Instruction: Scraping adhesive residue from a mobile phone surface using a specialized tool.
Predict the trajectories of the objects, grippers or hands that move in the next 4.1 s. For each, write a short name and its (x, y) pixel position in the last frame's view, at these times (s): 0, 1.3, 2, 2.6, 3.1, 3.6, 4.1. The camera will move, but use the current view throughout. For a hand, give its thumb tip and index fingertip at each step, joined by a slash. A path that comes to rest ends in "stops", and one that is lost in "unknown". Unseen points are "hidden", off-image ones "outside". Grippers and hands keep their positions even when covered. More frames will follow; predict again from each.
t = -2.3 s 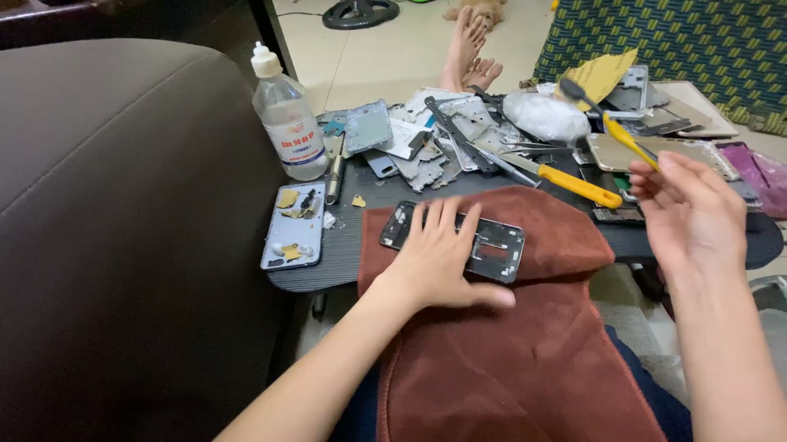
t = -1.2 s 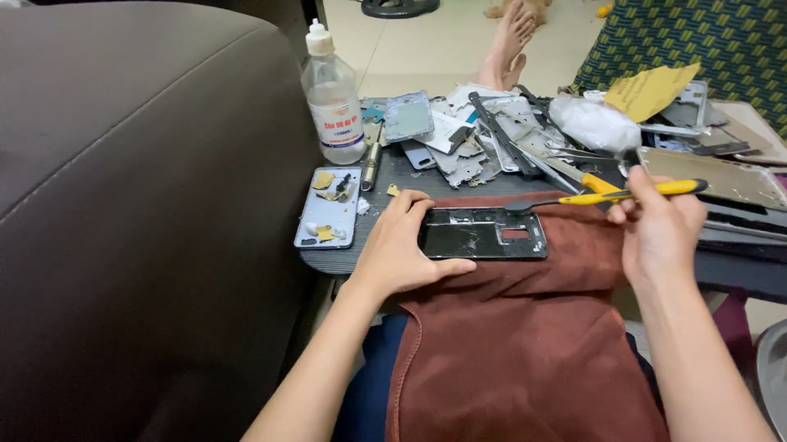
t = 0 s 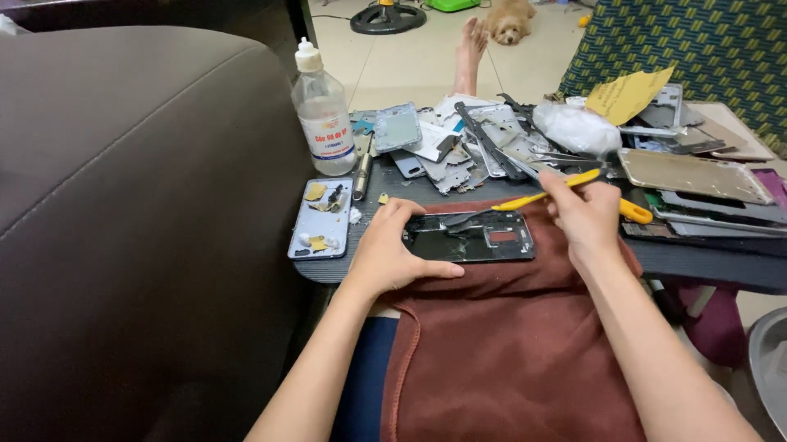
yellow and black toothbrush: (526, 200) (484, 215) (483, 207) (480, 211) (485, 220) (490, 206) (489, 213)
left hand: (456, 279)/(425, 220) (447, 281)/(393, 188) (447, 275)/(408, 198) (447, 277)/(409, 203) stops
right hand: (544, 176)/(550, 188) (491, 203)/(503, 209) (499, 194)/(507, 212) (489, 202)/(497, 218) (498, 200)/(508, 221) (502, 191)/(506, 209) (502, 194)/(508, 217)

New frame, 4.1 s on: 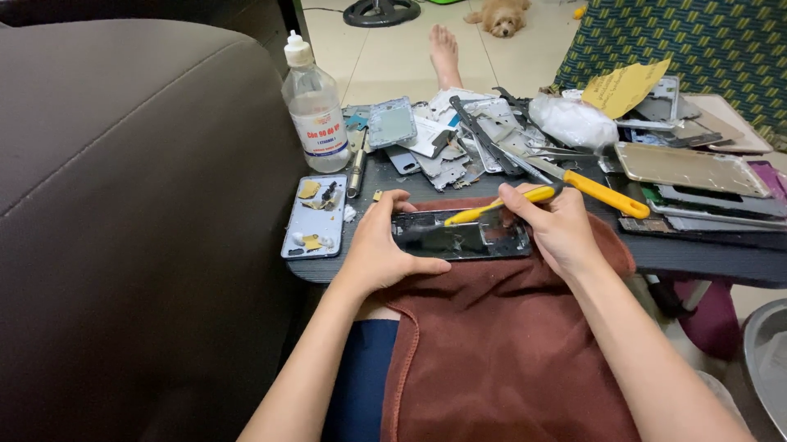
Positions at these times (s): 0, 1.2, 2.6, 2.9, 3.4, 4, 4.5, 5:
yellow and black toothbrush: (486, 210) (488, 216) (555, 210) (583, 208) (573, 215) (564, 215) (564, 199) (562, 198)
right hand: (499, 191)/(505, 214) (497, 201)/(504, 209) (586, 166)/(585, 165) (617, 168)/(623, 163) (601, 172)/(606, 172) (597, 164)/(589, 175) (609, 167)/(600, 174) (611, 167)/(597, 176)

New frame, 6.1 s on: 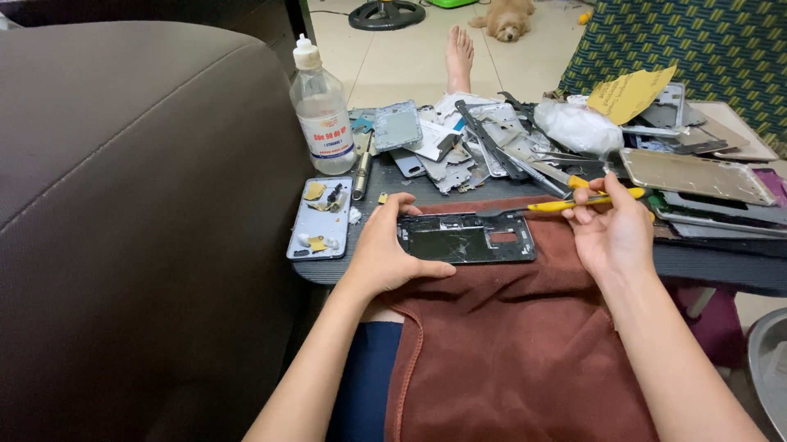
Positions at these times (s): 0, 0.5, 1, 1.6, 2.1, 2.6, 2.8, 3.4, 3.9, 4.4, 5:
yellow and black toothbrush: (566, 205) (566, 207) (563, 204) (566, 210) (563, 205) (565, 205) (566, 210) (564, 212) (564, 211) (562, 212) (505, 216)
left hand: (448, 273)/(413, 200) (448, 272)/(414, 201) (446, 271)/(413, 201) (446, 271)/(413, 201) (446, 272)/(413, 200) (446, 274)/(413, 198) (436, 276)/(420, 208) (371, 239)/(378, 234) (356, 231)/(375, 218) (391, 231)/(399, 213) (395, 277)/(383, 210)
right hand: (614, 174)/(600, 183) (608, 178)/(599, 183) (606, 176)/(595, 182) (609, 175)/(597, 182) (609, 176)/(600, 182) (607, 177)/(596, 181) (608, 177)/(596, 183) (603, 178)/(589, 186) (602, 182)/(593, 186) (603, 181)/(593, 187) (531, 181)/(524, 182)

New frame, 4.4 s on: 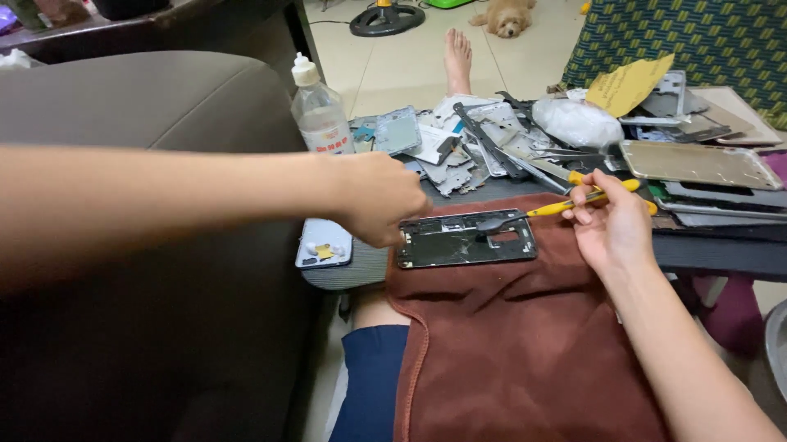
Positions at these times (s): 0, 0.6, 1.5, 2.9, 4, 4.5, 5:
yellow and black toothbrush: (563, 206) (504, 213) (487, 215) (495, 217) (499, 218) (498, 216) (502, 222)
left hand: (392, 234)/(400, 216) (401, 278)/(386, 214) (403, 284)/(397, 222) (381, 295)/(384, 238) (381, 285)/(374, 259) (384, 278)/(391, 244) (380, 285)/(379, 244)
right hand: (602, 174)/(592, 180) (527, 178)/(520, 179) (501, 210)/(505, 218) (510, 204)/(510, 221) (515, 205)/(516, 220) stops

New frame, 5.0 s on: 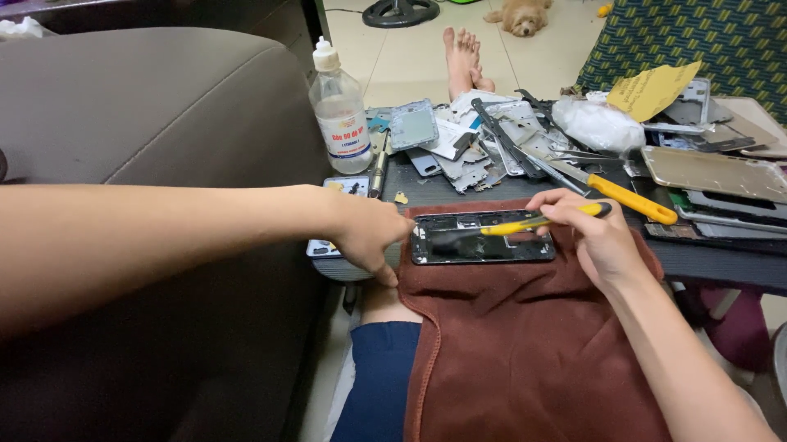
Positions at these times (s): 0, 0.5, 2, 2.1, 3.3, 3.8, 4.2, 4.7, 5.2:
yellow and black toothbrush: (523, 225) (521, 220) (516, 228) (507, 229) (506, 226) (502, 211) (513, 215) (527, 213) (554, 206)
left hand: (394, 282)/(393, 240) (390, 295)/(394, 243) (389, 286)/(371, 268) (394, 292)/(371, 271) (392, 294)/(388, 248) (387, 289)/(392, 242) (419, 288)/(370, 278) (421, 272)/(399, 234) (416, 281)/(387, 250)
right hand: (542, 209)/(537, 220) (542, 209)/(540, 227) (533, 212)/(529, 234) (523, 216)/(519, 236) (522, 210)/(517, 227) (517, 196)/(511, 220) (532, 203)/(525, 221) (546, 199)/(534, 187) (592, 170)/(577, 172)

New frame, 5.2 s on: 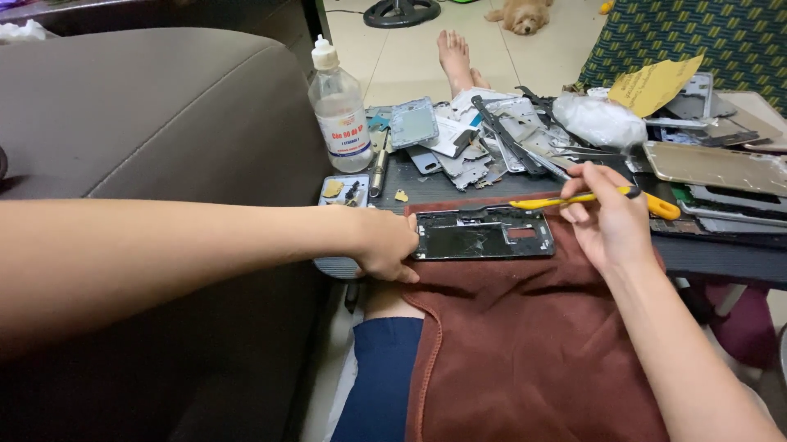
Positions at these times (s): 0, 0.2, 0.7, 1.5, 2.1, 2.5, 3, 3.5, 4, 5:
yellow and black toothbrush: (553, 203) (526, 207) (544, 204) (530, 217) (530, 224) (530, 225) (530, 215) (541, 210) (529, 212) (558, 212)
left hand: (416, 278)/(387, 248) (414, 279)/(387, 247) (415, 283)/(390, 240) (411, 284)/(384, 253) (409, 282)/(402, 228) (408, 289)/(387, 254) (410, 288)/(398, 229) (410, 288)/(401, 229) (408, 288)/(389, 247) (408, 288)/(390, 244)
right hand: (591, 165)/(576, 168) (553, 181)/(541, 181) (574, 172)/(561, 176) (551, 193)/(549, 189) (545, 191)/(543, 186) (546, 194)/(541, 191) (554, 192)/(550, 185) (567, 181)/(558, 178) (554, 186)/(546, 182) (594, 169)/(583, 178)

